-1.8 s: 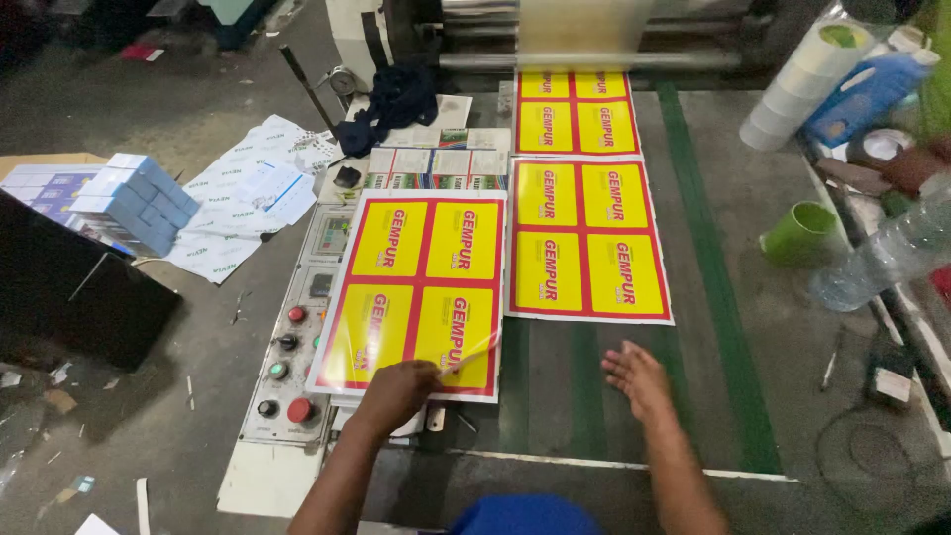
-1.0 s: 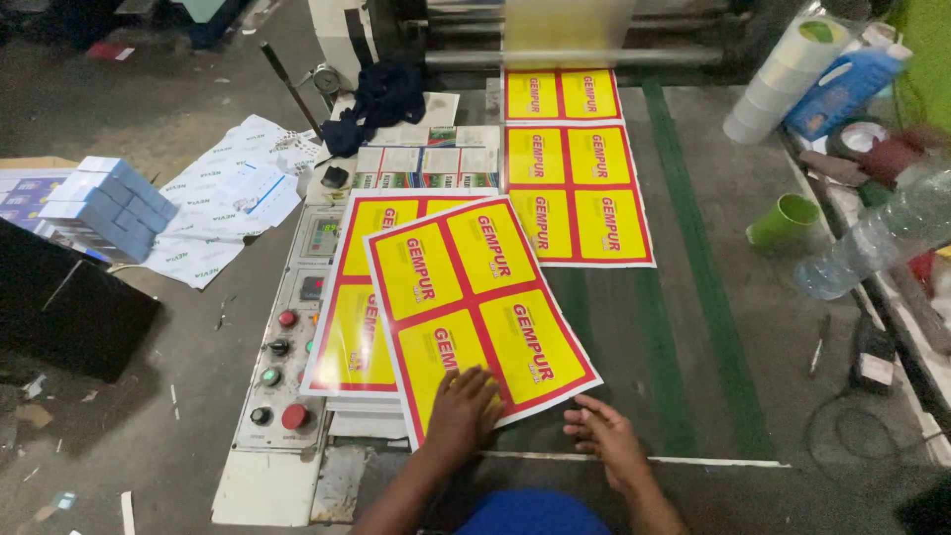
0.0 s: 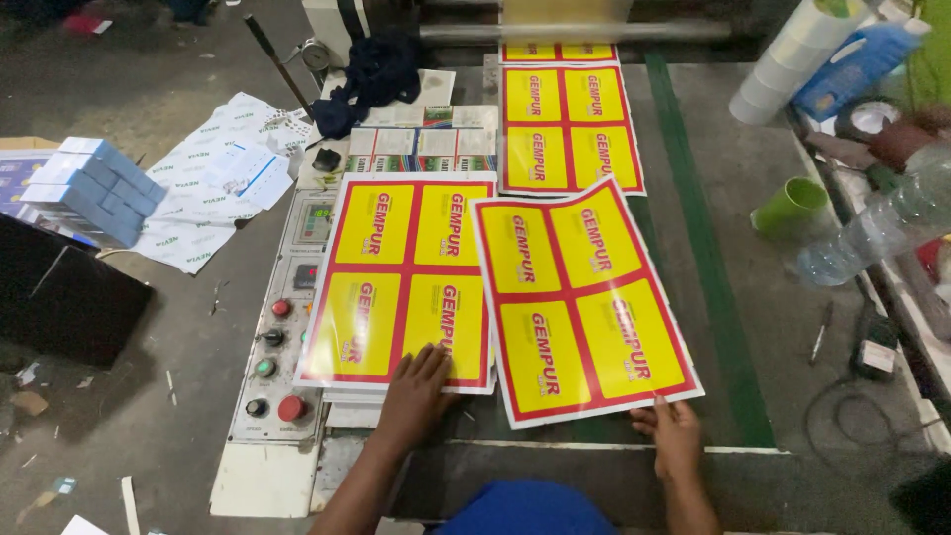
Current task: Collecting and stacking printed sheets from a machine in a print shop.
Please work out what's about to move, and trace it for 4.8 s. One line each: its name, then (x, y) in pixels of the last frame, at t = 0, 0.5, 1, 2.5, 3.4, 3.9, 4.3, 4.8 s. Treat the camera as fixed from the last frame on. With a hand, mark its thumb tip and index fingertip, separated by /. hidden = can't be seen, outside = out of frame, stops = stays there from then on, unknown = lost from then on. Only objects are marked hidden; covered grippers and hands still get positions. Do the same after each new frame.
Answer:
yellow and red GEMPUR sheet: (582, 305) (588, 267) (581, 230) (581, 230) hidden hidden hidden hidden
yellow and red GEMPUR sheet: (404, 278) (404, 283) (411, 288) (555, 78) stops
yellow and red GEMPUR sheet: hidden hidden hidden (595, 334) (557, 183) stops
yellow and red GEMPUR sheet: hidden hidden hidden (408, 283) (418, 291) (493, 315) (590, 331) (603, 347)
yellow and red GEMPUR sheet: hidden hidden hidden hidden hidden (389, 287) (389, 287) (409, 282)
left hand: (455, 396)/(446, 358) (437, 386)/(438, 375) (460, 380)/(456, 368) (427, 375)/(421, 375) (470, 381)/(469, 367) (508, 413)/(503, 385) (435, 406)/(429, 372) (416, 353)/(411, 345)
right hand: (660, 397)/(653, 394) (646, 352)/(638, 351) (594, 363)/(588, 357) (682, 444)/(676, 442) (609, 409)/(605, 400) (587, 404)/(580, 396) (674, 440)/(670, 434) (687, 465)/(683, 460)

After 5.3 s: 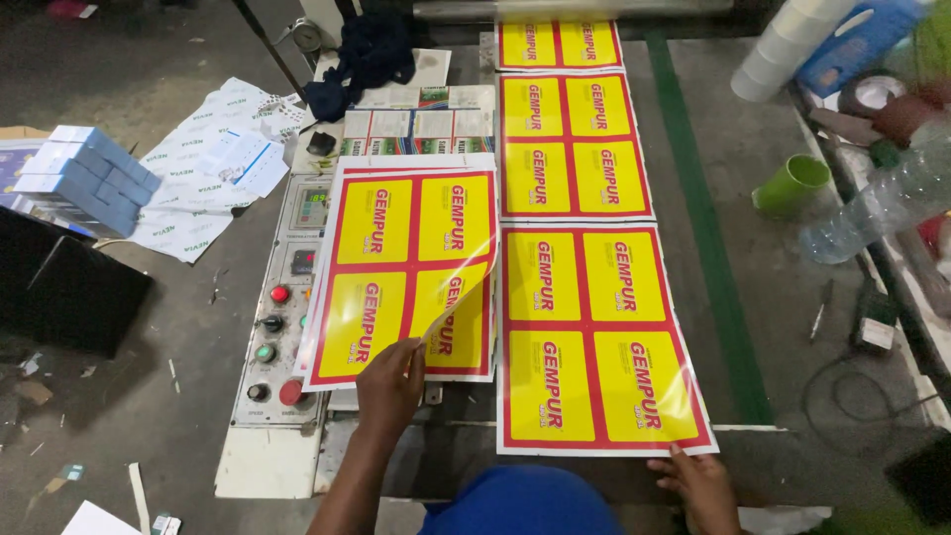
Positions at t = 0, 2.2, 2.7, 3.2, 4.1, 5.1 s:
yellow and red GEMPUR sheet: (594, 331) hidden hidden (577, 332) (577, 223) (550, 43)
left hand: (420, 350)/(417, 342) (260, 385)/(247, 393) (256, 386)/(241, 392) (285, 375)/(247, 375) (430, 360)/(427, 352) (466, 373)/(450, 342)

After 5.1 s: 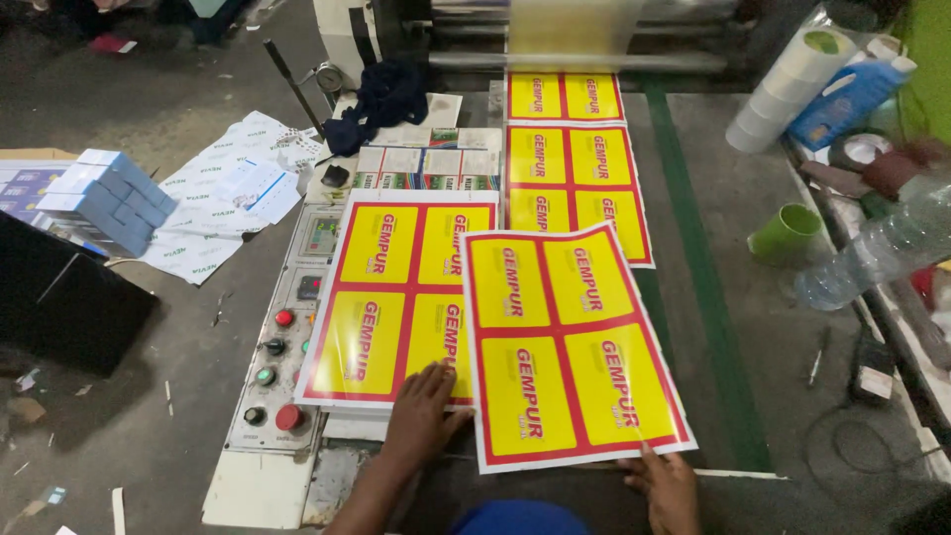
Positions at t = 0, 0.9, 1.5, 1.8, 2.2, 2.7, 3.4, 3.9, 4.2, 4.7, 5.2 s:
yellow and red GEMPUR sheet: (404, 294) (582, 292) (559, 101) stops
yellow and red GEMPUR sheet: hidden (407, 299) (462, 341) (501, 344) (585, 350) (584, 337) (534, 135) stops
yellow and red GEMPUR sheet: hidden hidden hidden (395, 292) (395, 292) (407, 299) (439, 322) (501, 349) (569, 351) (596, 364) (580, 314)
left hand: (466, 408)/(451, 375) (441, 394)/(438, 383) (537, 441)/(537, 422) (496, 421)/(495, 403) (452, 420)/(438, 383) (434, 403)/(434, 392) (493, 423)/(491, 411) (493, 418)/(490, 401) (457, 418)/(441, 379) (429, 401)/(430, 391) (442, 396)/(439, 389)
right hand: (644, 443)/(638, 439) (638, 381)/(631, 379) (548, 429)/(539, 423) (604, 435)/(595, 432) (668, 458)/(661, 453) (658, 451)/(654, 448) (578, 429)/(570, 418) (597, 434)/(590, 430) (655, 453)/(650, 449) (676, 480)/(674, 479) (645, 407)/(641, 406)

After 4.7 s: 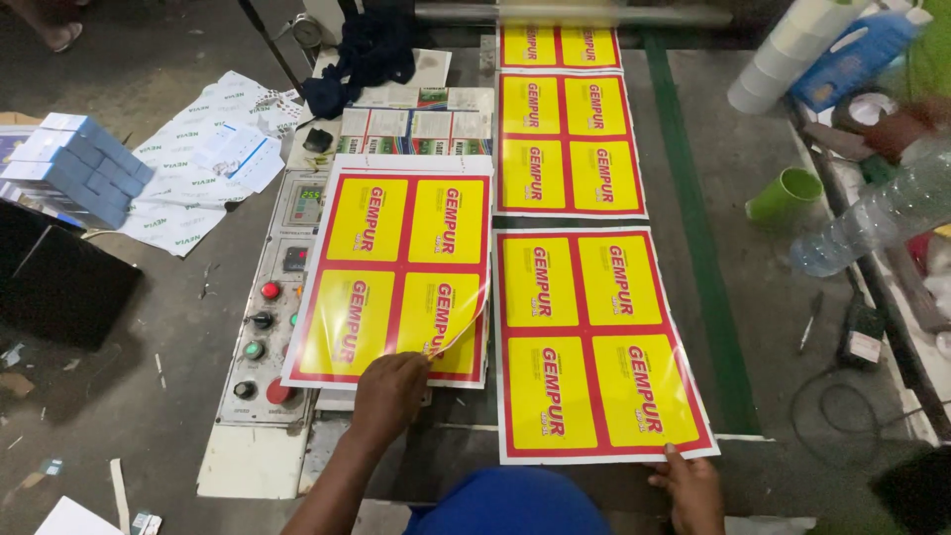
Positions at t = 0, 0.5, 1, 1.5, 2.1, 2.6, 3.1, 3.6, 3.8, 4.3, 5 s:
yellow and red GEMPUR sheet: (594, 336) (579, 285) (551, 73) (551, 73) (551, 73) (551, 73) (551, 73) (551, 73) (551, 73) (551, 73) hidden
yellow and red GEMPUR sheet: (395, 273) (390, 283) (430, 319) (517, 330) (591, 352) (575, 298) (551, 67) stops
yellow and red GEMPUR sheet: hidden hidden hidden (388, 268) (395, 269) (394, 275) (391, 283) (456, 308) (493, 311) (590, 332) (578, 279)
yellow and red GEMPUR sheet: hidden hidden hidden hidden hidden hidden hidden (352, 291) (352, 291) (352, 291) (384, 293)
left hand: (426, 374)/(426, 364) (438, 369)/(435, 362) (517, 409)/(515, 397) (479, 394)/(473, 373) (429, 387)/(430, 375) (436, 383)/(434, 372) (438, 373)/(433, 362) (531, 419)/(530, 400) (494, 392)/(490, 374) (441, 386)/(437, 366) (440, 376)/(438, 367)
right hand: (671, 444)/(668, 442) (641, 374)/(637, 373) (546, 406)/(535, 399) (626, 416)/(621, 408) (686, 462)/(684, 458) (660, 384)/(656, 382) (619, 373)/(614, 367) (550, 392)/(541, 389) (594, 396)/(586, 391) (679, 439)/(675, 432) (654, 369)/(645, 368)

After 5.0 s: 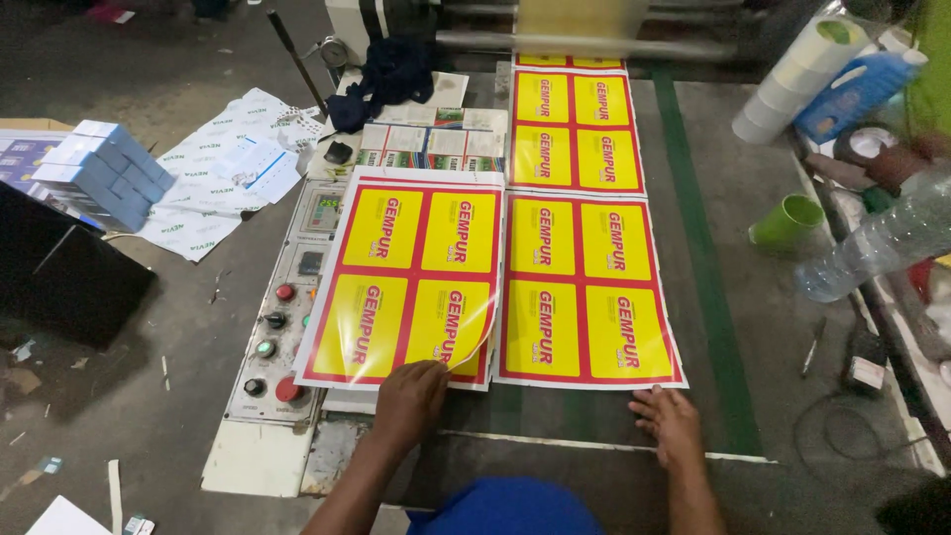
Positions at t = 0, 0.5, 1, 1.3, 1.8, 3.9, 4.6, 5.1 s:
yellow and red GEMPUR sheet: (585, 285) (581, 223) (581, 223) (581, 223) (581, 223) (581, 223) hidden hidden
yellow and red GEMPUR sheet: (409, 279) (450, 320) (517, 328) (580, 332) (582, 336) (553, 113) stops
yellow and red GEMPUR sheet: hidden hidden (399, 270) (399, 270) (402, 278) (636, 391) (571, 322) (474, 131)
yellow and red GEMPUR sheet: hidden hidden hidden hidden hidden (444, 328) (382, 327) (225, 394)
left hand: (446, 380)/(444, 371) (529, 422)/(526, 410) (482, 392)/(479, 375) (454, 400)/(438, 359) (437, 379)/(437, 374) (439, 388)/(435, 384) (429, 381)/(425, 375) (485, 404)/(485, 389)
right hand: (656, 384)/(647, 384) (552, 424)/(543, 407) (615, 420)/(606, 417) (668, 439)/(660, 434) (673, 447)/(666, 446) (691, 476)/(689, 469) (641, 367)/(633, 364) (563, 401)/(557, 390)

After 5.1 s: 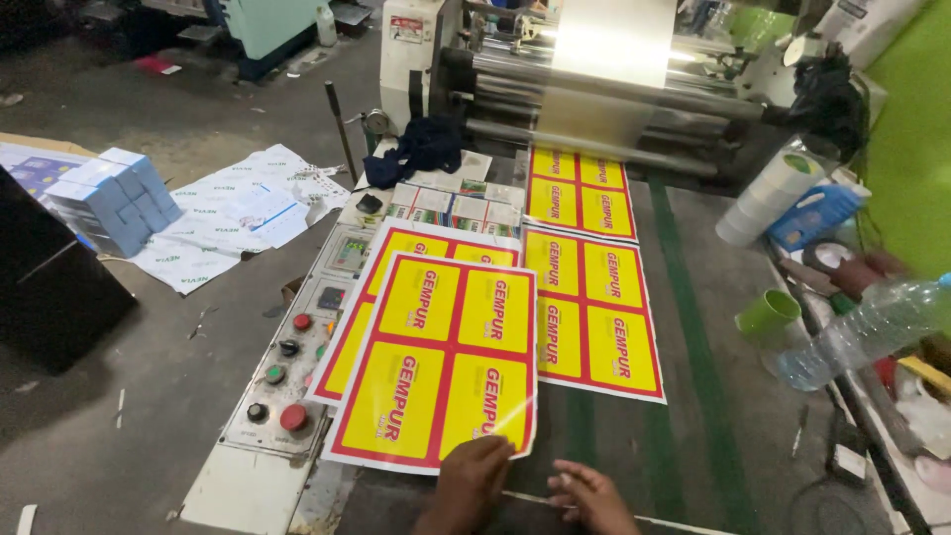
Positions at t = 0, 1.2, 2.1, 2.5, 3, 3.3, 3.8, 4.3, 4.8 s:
yellow and red GEMPUR sheet: (441, 357) (607, 411) (634, 239) stops
yellow and red GEMPUR sheet: hidden (461, 304) (505, 329) (557, 390) (628, 402) (620, 392) (614, 356) (636, 302) (636, 302)
yellow and red GEMPUR sheet: hidden hidden hidden (403, 322) (427, 332) (432, 333) (433, 332) (489, 384) (578, 410)
left hand: (505, 462)/(507, 446) (433, 437)/(432, 425) (490, 467)/(490, 454) (513, 491)/(510, 473) (448, 445)/(443, 422) (441, 427)/(435, 420) (427, 411)/(423, 403) (559, 510)/(553, 479) (452, 464)/(441, 410)
right hand: (569, 473)/(560, 463) outside (566, 485)/(560, 480) (577, 489)/(569, 483) (665, 524)/(661, 524) (652, 528)/(648, 528) (649, 471)/(639, 472) (557, 476)/(537, 483) (652, 515)/(653, 511)

